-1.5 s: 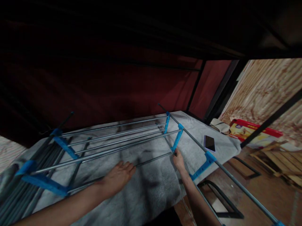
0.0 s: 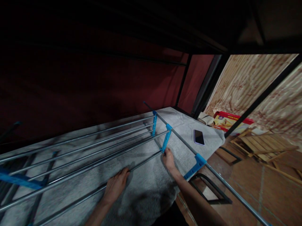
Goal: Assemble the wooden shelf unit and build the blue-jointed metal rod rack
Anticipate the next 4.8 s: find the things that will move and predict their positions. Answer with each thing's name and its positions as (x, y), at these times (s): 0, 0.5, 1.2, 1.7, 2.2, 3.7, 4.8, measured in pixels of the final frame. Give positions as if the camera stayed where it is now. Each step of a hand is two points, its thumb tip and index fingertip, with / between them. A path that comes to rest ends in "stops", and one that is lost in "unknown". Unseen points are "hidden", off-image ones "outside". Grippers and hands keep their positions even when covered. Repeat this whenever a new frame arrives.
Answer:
blue-jointed metal rod rack: (109, 158) (109, 158) (110, 159) (110, 161) (110, 163) stops
left hand: (127, 173)/(129, 171) (127, 173)/(129, 171) (126, 174)/(129, 172) (127, 173)/(129, 172) (127, 174)/(130, 173) (44, 194)/(30, 194) (43, 191)/(42, 193)
right hand: (165, 155)/(162, 151) (165, 155)/(162, 151) (165, 156)/(162, 150) (165, 155)/(163, 150) (165, 156)/(162, 151) (118, 160)/(111, 160) (111, 159)/(107, 161)

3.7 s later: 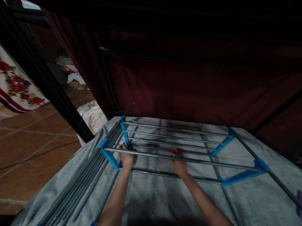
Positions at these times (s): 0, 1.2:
right hand: (173, 157)/(168, 153) (167, 151)/(163, 151)

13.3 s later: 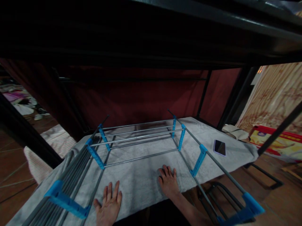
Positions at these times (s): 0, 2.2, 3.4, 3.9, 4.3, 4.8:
left hand: (117, 195)/(117, 183) (103, 178)/(101, 176) (101, 180)/(100, 182) (101, 178)/(101, 182) (102, 180)/(103, 182) (102, 180)/(104, 180)

